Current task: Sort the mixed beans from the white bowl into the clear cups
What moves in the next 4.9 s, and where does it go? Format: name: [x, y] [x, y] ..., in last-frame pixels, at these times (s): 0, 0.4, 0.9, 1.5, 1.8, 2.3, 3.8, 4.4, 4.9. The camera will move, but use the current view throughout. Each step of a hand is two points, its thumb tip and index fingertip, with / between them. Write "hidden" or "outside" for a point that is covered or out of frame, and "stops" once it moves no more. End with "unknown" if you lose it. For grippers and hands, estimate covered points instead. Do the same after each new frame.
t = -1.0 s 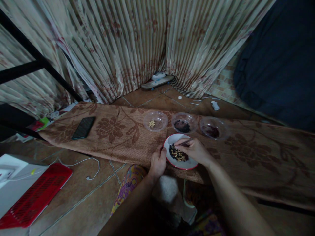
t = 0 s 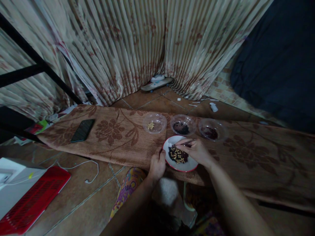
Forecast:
metal tweezers: [184, 144] [199, 126] [184, 142] [183, 143] [182, 144] [183, 144] [188, 138] [199, 134] [193, 145]
right hand: [177, 147]/[176, 147] [193, 125]/[193, 125] [178, 145]/[177, 145] [176, 145]/[174, 146] [176, 146]/[174, 146] [176, 145]/[175, 145] [184, 138]/[182, 138] [191, 136]/[189, 136] [186, 148]/[185, 148]

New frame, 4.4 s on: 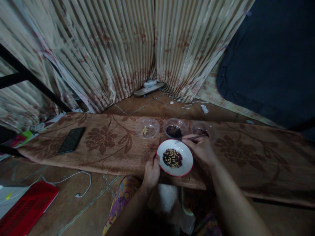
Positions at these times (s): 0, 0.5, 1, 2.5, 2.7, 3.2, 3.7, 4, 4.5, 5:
metal tweezers: [190, 138] [185, 148] [183, 149] [192, 137] [193, 135] [187, 142] [182, 147] [181, 147] [181, 147] [183, 145]
right hand: [183, 140]/[181, 139] [179, 152]/[178, 152] [178, 153]/[177, 152] [187, 136]/[187, 136] [188, 135]/[187, 135] [182, 144]/[180, 143] [176, 151]/[173, 149] [175, 151]/[173, 150] [175, 151]/[174, 151] [178, 148]/[176, 149]

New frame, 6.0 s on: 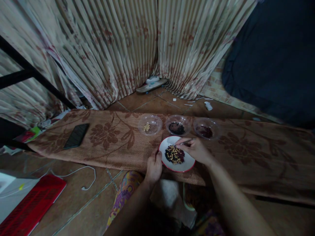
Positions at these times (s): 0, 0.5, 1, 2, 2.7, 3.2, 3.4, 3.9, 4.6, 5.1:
metal tweezers: [183, 143] [182, 144] [181, 144] [193, 133] [181, 144] [178, 144] stops
right hand: [177, 146]/[176, 146] [175, 147]/[174, 147] [175, 147]/[174, 148] [186, 134]/[185, 134] [175, 147]/[173, 147] [172, 146]/[170, 147] [172, 147]/[170, 148] [171, 148]/[170, 149] stops

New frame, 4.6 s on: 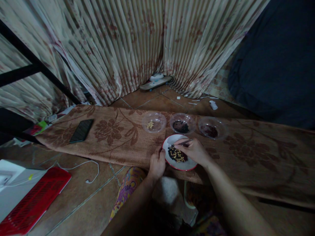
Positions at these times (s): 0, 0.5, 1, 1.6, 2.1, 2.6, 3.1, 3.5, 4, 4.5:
metal tweezers: [182, 143] [182, 143] [182, 144] [185, 141] [202, 127] [190, 141] [188, 144] [187, 144] [193, 136] [200, 130]
right hand: [175, 147]/[174, 147] [175, 147]/[174, 147] [175, 147]/[173, 147] [179, 144]/[178, 144] [195, 126]/[194, 126] [183, 145]/[181, 144] [180, 148]/[178, 147] [180, 147]/[178, 147] [188, 137]/[187, 136] [194, 130]/[192, 130]

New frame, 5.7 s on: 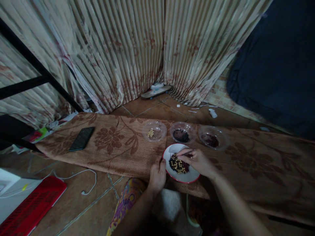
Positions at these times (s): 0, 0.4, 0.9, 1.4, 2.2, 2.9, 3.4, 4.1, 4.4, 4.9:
metal tweezers: [185, 154] [191, 146] [200, 137] [190, 153] [188, 153] [189, 152] [201, 137] [186, 156] stops
right hand: [178, 158]/[176, 157] [187, 147]/[186, 147] [194, 137]/[192, 137] [183, 157]/[181, 157] [181, 156]/[179, 156] [184, 154]/[182, 155] [195, 136]/[194, 136] [179, 159]/[176, 159] stops

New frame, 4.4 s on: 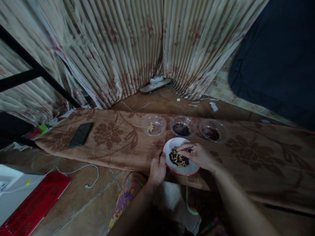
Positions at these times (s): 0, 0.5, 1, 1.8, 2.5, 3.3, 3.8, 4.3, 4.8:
metal tweezers: [185, 150] [185, 149] [189, 144] [192, 142] [184, 148] stops
right hand: [178, 153]/[176, 152] [178, 152]/[176, 151] [182, 147]/[180, 148] [185, 143]/[183, 143] [177, 151]/[175, 151] stops

